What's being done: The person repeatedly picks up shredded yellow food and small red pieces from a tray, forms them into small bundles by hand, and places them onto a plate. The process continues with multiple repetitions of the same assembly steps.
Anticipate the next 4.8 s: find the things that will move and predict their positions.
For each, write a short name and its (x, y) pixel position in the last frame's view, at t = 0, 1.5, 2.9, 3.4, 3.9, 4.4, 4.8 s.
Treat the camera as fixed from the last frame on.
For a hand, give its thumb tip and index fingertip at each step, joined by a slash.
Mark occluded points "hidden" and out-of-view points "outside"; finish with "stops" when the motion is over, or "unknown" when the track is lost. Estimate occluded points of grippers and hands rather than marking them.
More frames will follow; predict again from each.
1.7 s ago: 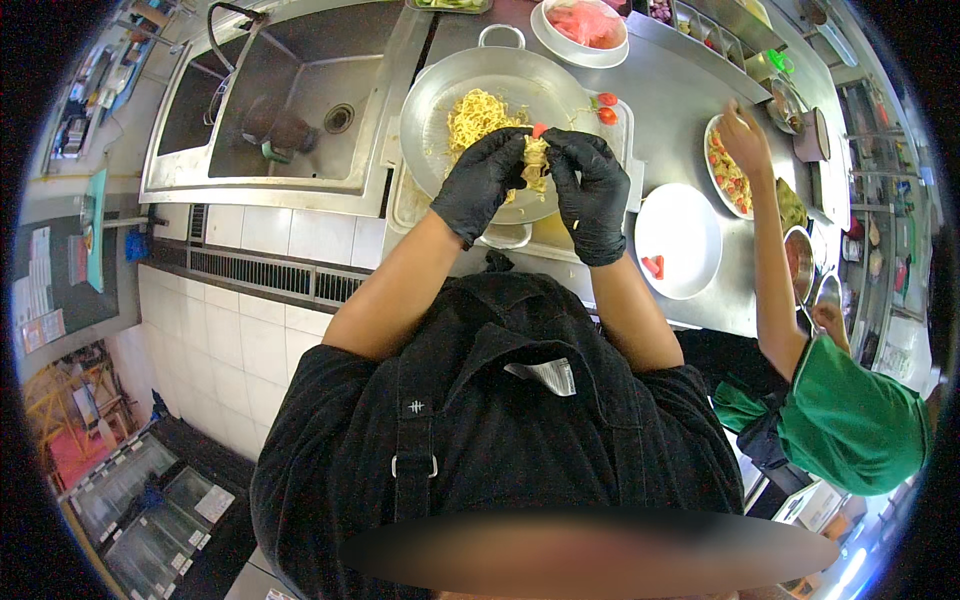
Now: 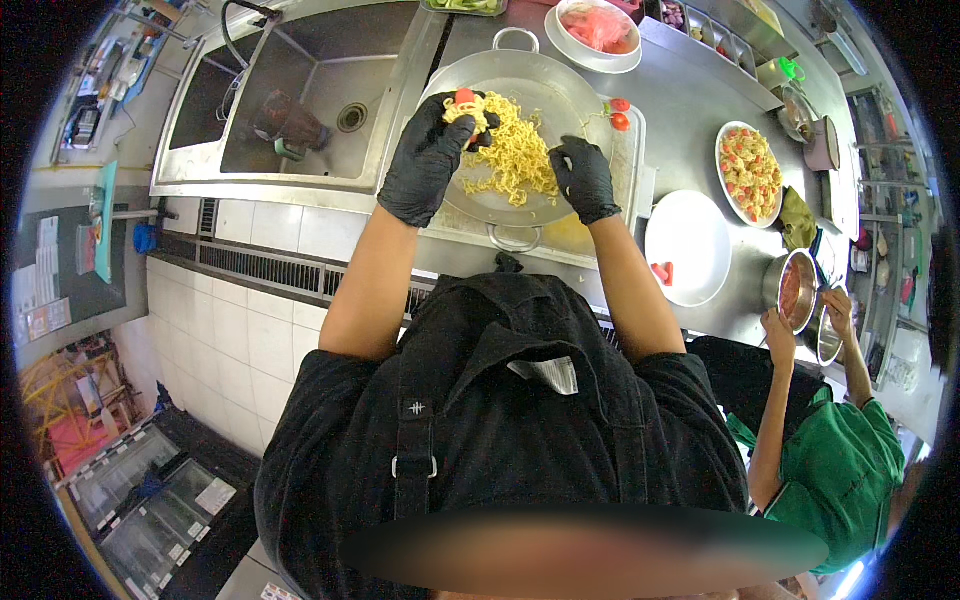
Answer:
noodle-wrapped red sausage piece: (465, 106) (765, 183) hidden hidden hidden hidden hidden
red sausage piece: (669, 273) (669, 273) (514, 195) (486, 178) (466, 174) (454, 171) (406, 157)
pile of yellow noodles: (510, 150) (510, 150) (510, 150) (518, 143) (527, 147) (518, 148) (488, 140)
left hand: (469, 122)/(478, 102) (504, 211)/(497, 179) (481, 189)/(492, 189) (433, 168)/(453, 161) (432, 160)/(441, 152) (423, 158)/(437, 152) (432, 165)/(441, 132)
right hand: (559, 155)/(557, 148) (759, 174)/(765, 182) (523, 124)/(525, 117) (512, 113)/(525, 103) (553, 184)/(546, 166) (513, 160)/(528, 147) (485, 123)/(499, 108)

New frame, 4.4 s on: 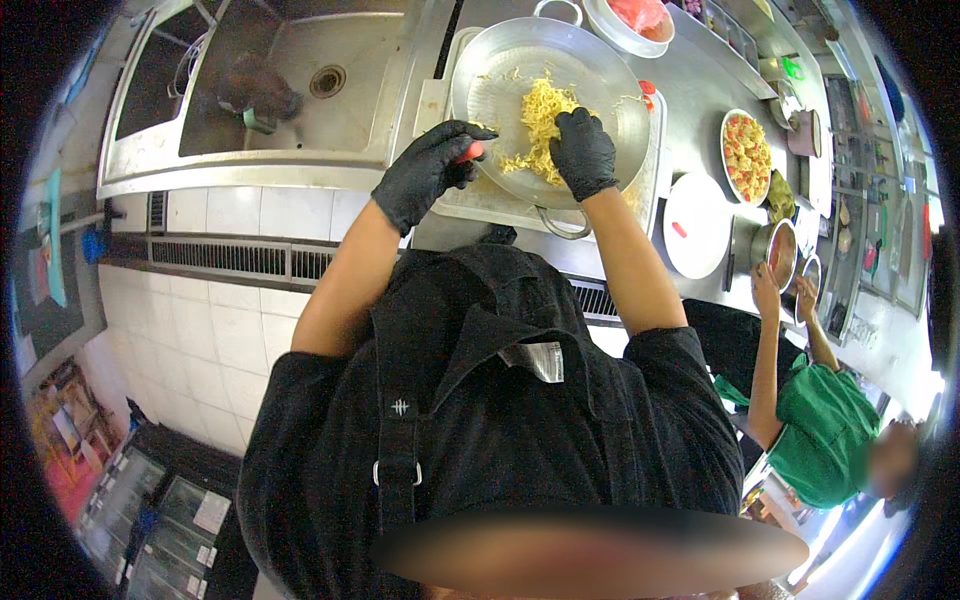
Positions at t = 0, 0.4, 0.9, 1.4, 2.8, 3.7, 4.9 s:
red sausage piece: (473, 150) (443, 138) (479, 132) (486, 137) (524, 123) (543, 112) (528, 111)
pile of yellow noodles: (545, 127) (551, 127) (554, 131) (535, 129) (558, 132) (577, 128) (559, 131)
left hand: (473, 142)/(484, 135) (487, 150)/(492, 113) (519, 146)/(518, 121) (494, 151)/(503, 130) (549, 146)/(531, 130) (567, 137)/(546, 112) (543, 137)/(528, 105)
right hand: (545, 141)/(561, 128) (560, 111)/(570, 95) (560, 140)/(564, 125) (549, 133)/(563, 120) (574, 158)/(576, 148) (634, 104)/(630, 98) (829, 71)/(839, 43)

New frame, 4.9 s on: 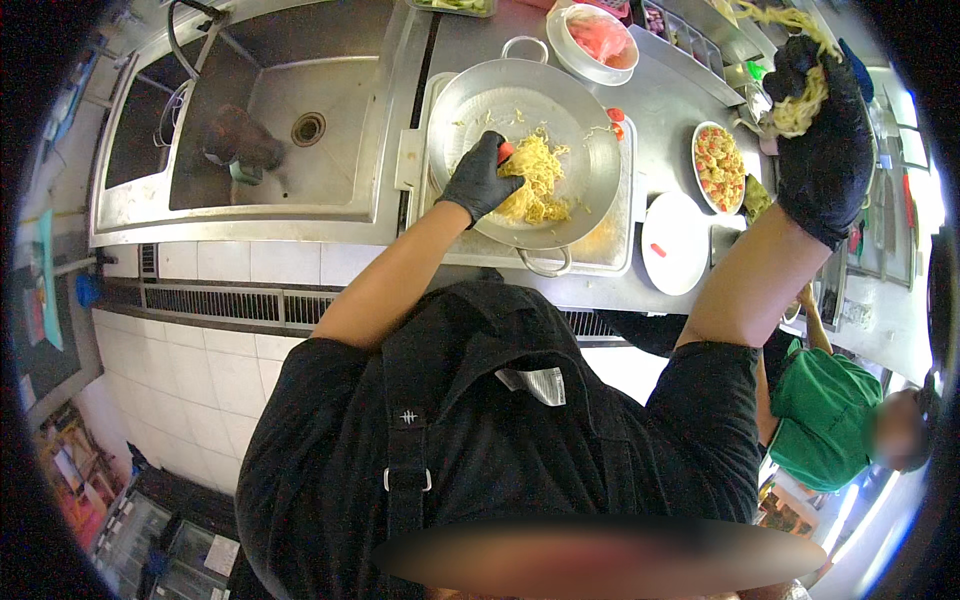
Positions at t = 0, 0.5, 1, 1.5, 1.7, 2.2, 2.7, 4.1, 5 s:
red sausage piece: (504, 151) (463, 132) (440, 155) (476, 118) (470, 120) (486, 123) (502, 141) (488, 117) (510, 132)
pile of yellow noodles: (534, 180) (520, 181) (507, 190) (548, 183) (543, 183) (525, 175) (536, 173) (603, 199) (649, 232)
left hand: (520, 179)/(504, 149) (470, 148)/(472, 136) (460, 170)/(449, 159) (501, 136)/(483, 120) (497, 138)/(483, 128) (513, 142)/(494, 126) (529, 173)/(517, 143) (528, 136)/(529, 121) (525, 147)/(519, 144)
right hand: (790, 86)/(800, 55) (567, 182)/(577, 174) (508, 174)/(508, 157) (571, 153)/(570, 125) (581, 139)/(585, 116) (504, 171)/(513, 153) (547, 142)/(537, 131) (535, 165)/(538, 115) (572, 220)/(580, 198)

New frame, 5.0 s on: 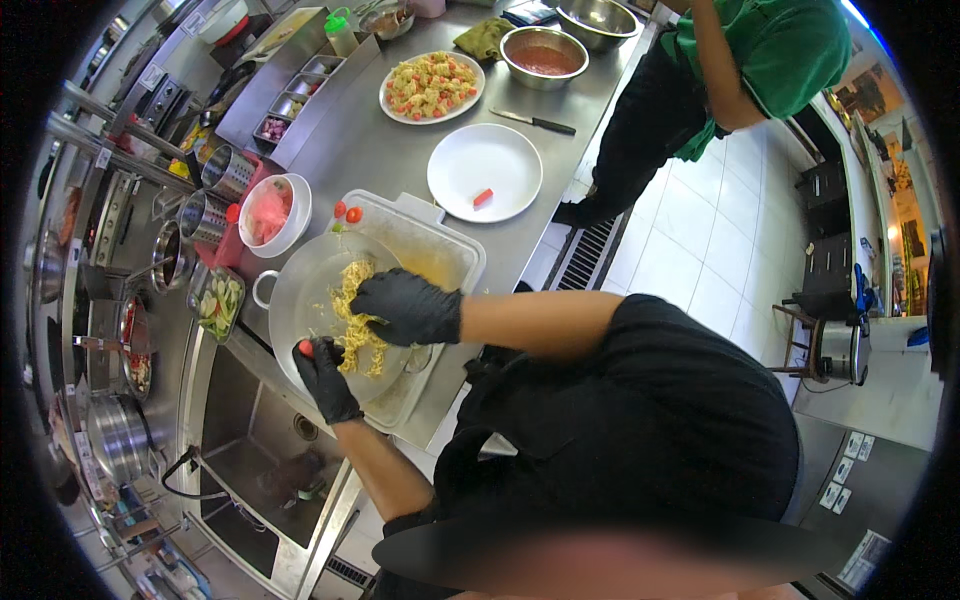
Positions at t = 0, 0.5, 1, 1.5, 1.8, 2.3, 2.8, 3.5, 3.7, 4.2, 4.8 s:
red sausage piece: (306, 348) (663, 276) (794, 267) (796, 162) (788, 106) (775, 57) (761, 42) (722, 20) (713, 16) (695, 1) (715, 16)
white smartphone: hidden hidden hidden hidden (799, 73) (799, 73) (800, 80) (782, 50) (777, 43) (764, 25) outside
left hand: (320, 339)/(319, 340) (665, 288)/(661, 279) (792, 266)/(794, 266) (803, 176)/(799, 179) (740, 100)/(735, 96) (775, 53)/(775, 59) (761, 42)/(761, 44) (723, 20)/(722, 21) (714, 16)/(713, 17) (697, 1)/(696, 3) (715, 15)/(719, 20)
right hand: (382, 326)/(367, 311) (678, 279)/(673, 263) (794, 265)/(797, 263) (781, 287)/(781, 291) (797, 221)/(796, 226) (774, 57)/(772, 57) (796, 85)/(805, 87) (788, 74)/(795, 79) (779, 61)/(785, 65) (763, 27)/(765, 31) outside

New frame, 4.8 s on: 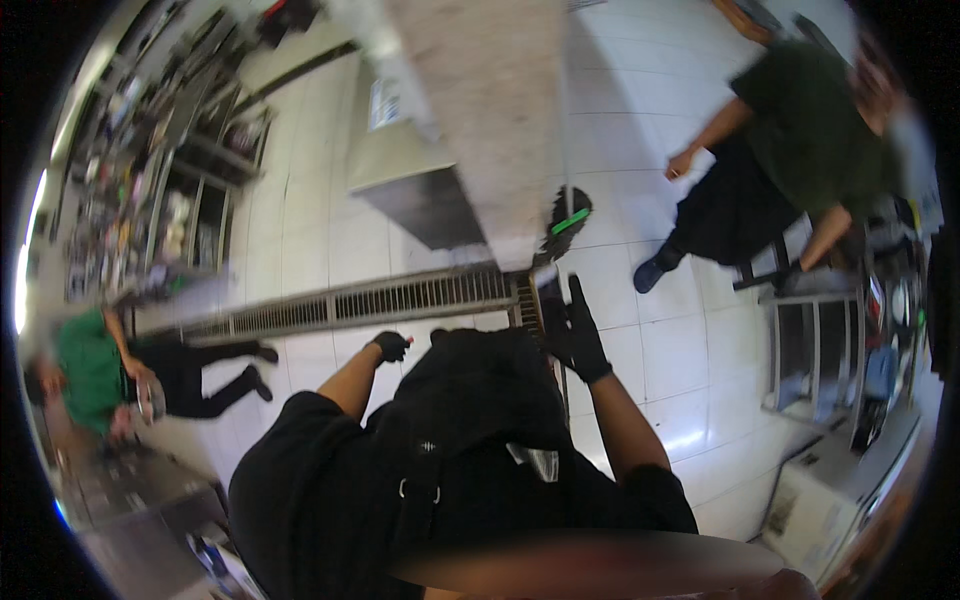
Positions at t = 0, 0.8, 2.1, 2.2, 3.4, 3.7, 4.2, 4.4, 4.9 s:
red sausage piece: (408, 340) (301, 357) (175, 296) (174, 300) (158, 406) (125, 362) (108, 322) (102, 312) (100, 302)
white smartphone: (550, 301) (387, 128) hidden hidden hidden hidden hidden hidden hidden
left hand: (414, 340)/(408, 353) (302, 358)/(306, 358) (175, 299)/(180, 300) (173, 304)/(178, 305) (158, 409)/(159, 410) (124, 360)/(127, 361) (107, 323)/(109, 322) (101, 313)/(103, 312) (98, 304)/(101, 303)
right hand: (541, 326)/(563, 283) (386, 141)/(408, 102) (213, 255)/(209, 244) (208, 258)/(204, 248) (124, 328)/(125, 326) (118, 302)/(119, 300) (116, 309)/(116, 309) (105, 298)/(104, 296) (120, 279)/(121, 276)

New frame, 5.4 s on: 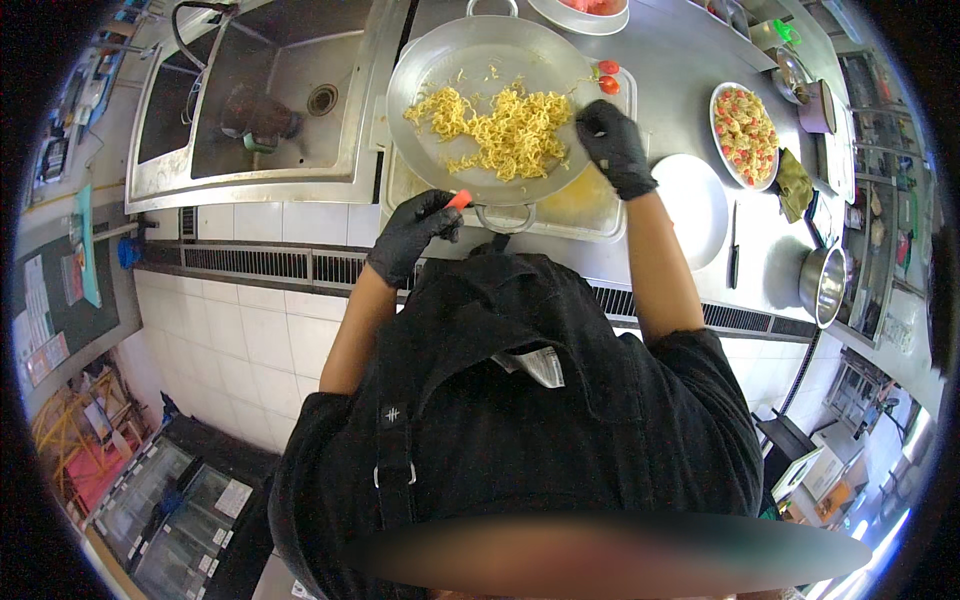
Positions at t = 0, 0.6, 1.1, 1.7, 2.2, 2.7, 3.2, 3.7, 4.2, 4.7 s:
red sausage piece: (459, 199) (453, 165) (426, 134) (404, 141) (436, 157) (456, 88) (504, 114) (483, 119) (440, 93) (501, 126)
pile of yellow noodles: (502, 130) (502, 119) (545, 152) (490, 135) (499, 129) (504, 128) (501, 127) (503, 127) (507, 126) (498, 118)
left hand: (454, 212)/(459, 207) (451, 173)/(458, 167) (425, 141)/(434, 131) (411, 147)/(421, 141) (424, 156)/(454, 150) (446, 93)/(460, 88) (498, 125)/(504, 119) (473, 121)/(484, 120) (435, 97)/(448, 91) (488, 123)/(507, 123)
right hand: (583, 125)/(582, 121) (496, 135)/(499, 117) (483, 85)/(490, 52) (469, 92)/(465, 68) (519, 85)/(508, 77) (531, 144)/(529, 131) (513, 132)/(515, 129) (534, 141)/(528, 127) (539, 120)/(539, 115) (542, 104)/(539, 104)

